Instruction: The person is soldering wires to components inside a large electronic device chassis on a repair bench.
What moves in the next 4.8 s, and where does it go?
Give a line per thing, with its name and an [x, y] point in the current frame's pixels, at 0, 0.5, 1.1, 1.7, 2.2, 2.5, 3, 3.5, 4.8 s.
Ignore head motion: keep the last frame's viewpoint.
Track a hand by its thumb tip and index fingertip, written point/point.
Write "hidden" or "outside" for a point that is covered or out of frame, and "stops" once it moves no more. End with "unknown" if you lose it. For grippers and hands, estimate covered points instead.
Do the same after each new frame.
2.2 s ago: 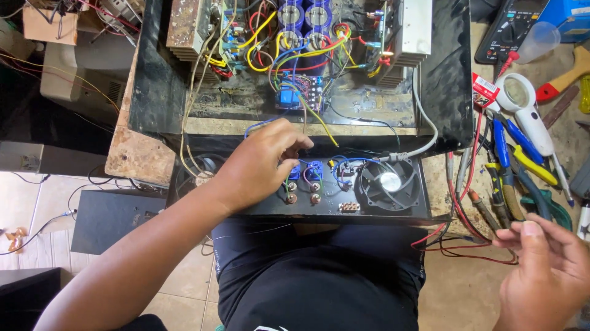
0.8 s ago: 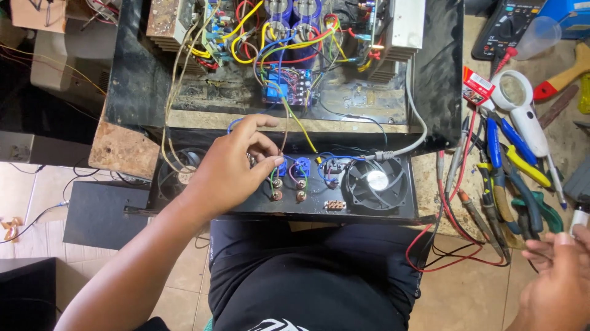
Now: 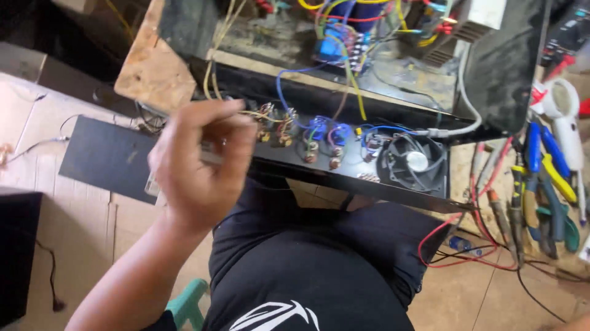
soldering iron: hidden hidden outside [477, 249] [478, 244] [410, 161] [390, 137] [388, 132] [396, 132]
thin solder wire: hidden [240, 193] [248, 189] [266, 178] [266, 170] hidden hidden hidden hidden
brown wire: [344, 99] [344, 99] [344, 99] [330, 96] [331, 98] [338, 96] [334, 89] [333, 88] [335, 97]
left hand: [242, 132]/[239, 115] [205, 169]/[198, 180] [202, 200]/[212, 199] [325, 144]/[316, 137] [323, 143]/[317, 140] [333, 139]/[322, 136] [328, 133]/[321, 130] [329, 126]/[323, 129] [311, 133]/[309, 138]

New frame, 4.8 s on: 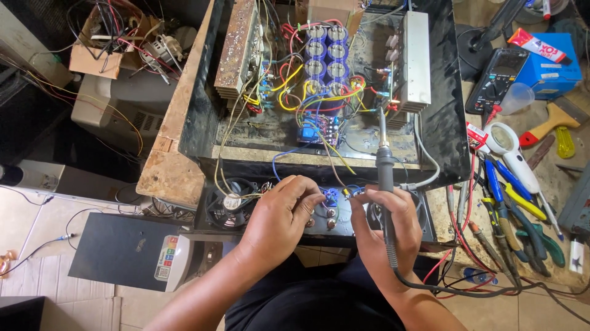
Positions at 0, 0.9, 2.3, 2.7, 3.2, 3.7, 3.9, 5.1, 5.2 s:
soldering iron: [386, 187] [384, 190] [436, 228] [434, 227] [434, 227] [433, 227] [434, 228] [463, 257] [460, 260]
thin solder wire: hidden hidden [327, 202] [324, 203] [323, 204] [324, 203] [324, 205] [291, 227] [291, 228]
left hand: [318, 196]/[318, 200] [332, 201]/[332, 196] [338, 205]/[334, 204] [336, 204]/[336, 199] [336, 205]/[338, 195] [337, 205]/[333, 204] [338, 204]/[334, 205] [322, 190]/[321, 189] [322, 190]/[320, 189]
right hand: [353, 200]/[368, 195] [354, 200]/[366, 199] [450, 231]/[434, 218] [451, 230]/[434, 218] [450, 230]/[433, 218] [449, 230]/[433, 217] [451, 231]/[434, 218] [477, 266]/[467, 249] [469, 264]/[460, 248]

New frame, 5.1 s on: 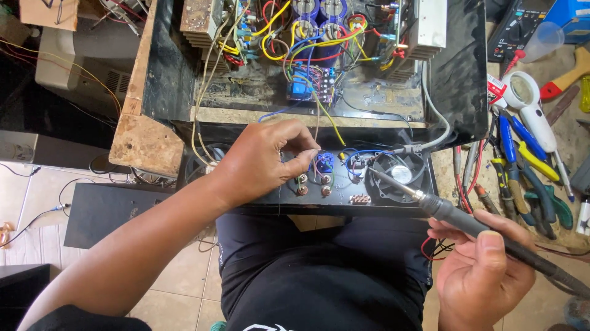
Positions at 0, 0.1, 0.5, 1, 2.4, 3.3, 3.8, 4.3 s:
soldering iron: [470, 225] [467, 228] [417, 225] [421, 214] [367, 202] [364, 201] [401, 217] [426, 230]
thin solder wire: [279, 198] [279, 198] [272, 197] [267, 202] [275, 207] [277, 208] [282, 204] [286, 199]
brown wire: [317, 126] [318, 125] [315, 126] [323, 130] [323, 130] [323, 130] [317, 111] [317, 108]
left hand: [313, 155]/[312, 154] [314, 155]/[312, 154] [302, 152]/[299, 138] [303, 163]/[288, 158] [290, 155]/[295, 138] [291, 155]/[296, 139] [317, 129]/[298, 138] [305, 146]/[307, 144]
right hand: [486, 236]/[476, 216] [477, 233]/[468, 215] [396, 223]/[409, 210] [404, 213]/[416, 223] [352, 204]/[351, 195] [350, 201]/[348, 193] [386, 220]/[392, 209] [408, 230]/[413, 215]

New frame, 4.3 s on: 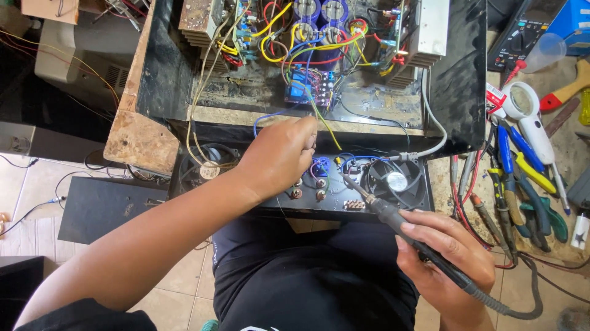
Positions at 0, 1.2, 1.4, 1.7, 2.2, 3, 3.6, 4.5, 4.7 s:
soldering iron: [417, 241] [364, 220] [364, 219] [363, 220] [363, 221] [363, 220] [361, 214] [367, 210] [365, 210]
thin solder wire: [279, 203] [265, 210] stops
left hand: [300, 150]/[302, 148] [294, 160]/[293, 147] stops
right hand: [399, 240]/[405, 225] [346, 214]/[345, 206] [346, 215]/[345, 206] [346, 215]/[344, 209] [347, 217]/[343, 209] [348, 216]/[340, 209] [348, 215]/[339, 204] [350, 212]/[345, 202] [349, 213]/[344, 201]

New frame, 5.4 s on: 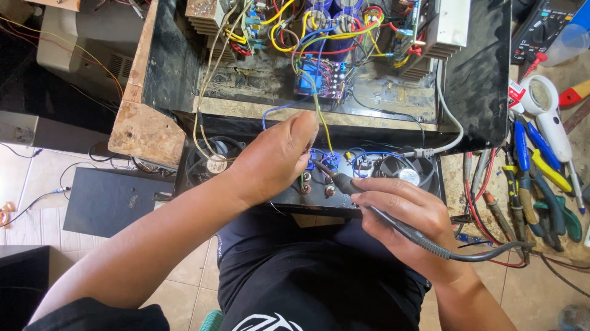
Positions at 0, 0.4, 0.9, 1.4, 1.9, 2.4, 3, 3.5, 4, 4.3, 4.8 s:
soldering iron: [377, 211] [377, 211] [377, 210] [384, 217] [414, 231] [472, 239] [470, 241] [469, 239] [481, 225] [501, 207] [393, 151]
thin solder wire: [274, 206] [274, 206] [275, 206] [273, 205] [272, 205] [272, 205] [272, 205] [272, 205] [264, 221] hidden hidden
yellow wire: [326, 131] [326, 131] [326, 131] [326, 131] [326, 131] [326, 131] [326, 131] [326, 131] [326, 131] [330, 114] [351, 136]
left hand: [303, 156]/[305, 141] [301, 156]/[304, 141] [302, 157]/[305, 140] [300, 156]/[304, 140] [301, 156]/[302, 141] [300, 155]/[300, 141] [300, 156]/[300, 141] [300, 154]/[301, 141] [315, 149]/[291, 141] [311, 151]/[336, 135] [336, 136]/[342, 138]
right hand: [361, 214]/[355, 202] [362, 213]/[355, 202] [360, 210]/[355, 201] [363, 215]/[362, 202] [393, 227]/[397, 216] [445, 232]/[459, 222] [440, 233]/[454, 223] [442, 233]/[458, 224] [466, 228]/[486, 207] [483, 212]/[497, 200] [360, 157]/[370, 148]

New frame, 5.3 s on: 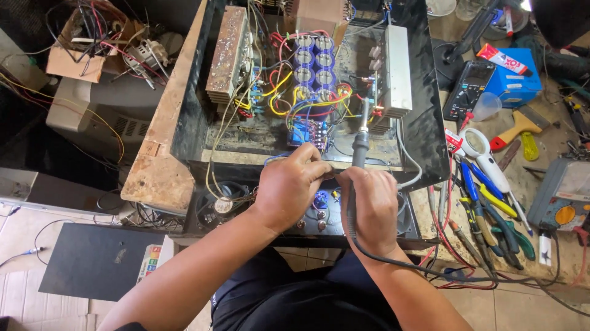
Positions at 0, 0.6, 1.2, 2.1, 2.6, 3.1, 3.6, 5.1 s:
soldering iron: [357, 170] [399, 198] [413, 244] [470, 232] [459, 222] [439, 214] [430, 206] [426, 207]
thin solder wire: hidden [299, 250] [375, 246] [321, 239] [318, 236] stops
left hand: [322, 173]/[326, 174] [322, 200]/[330, 175] [369, 248]/[372, 244] [334, 193]/[337, 174] [333, 192]/[340, 172] [333, 190]/[329, 191] [333, 188]/[327, 191] [333, 187]/[334, 185]
right hand: [344, 177]/[342, 172] [364, 212]/[383, 216] [385, 252]/[408, 266] [473, 236]/[474, 223] [453, 228]/[462, 214] [431, 212]/[434, 210] [424, 206]/[426, 203] [419, 208]/[422, 201]

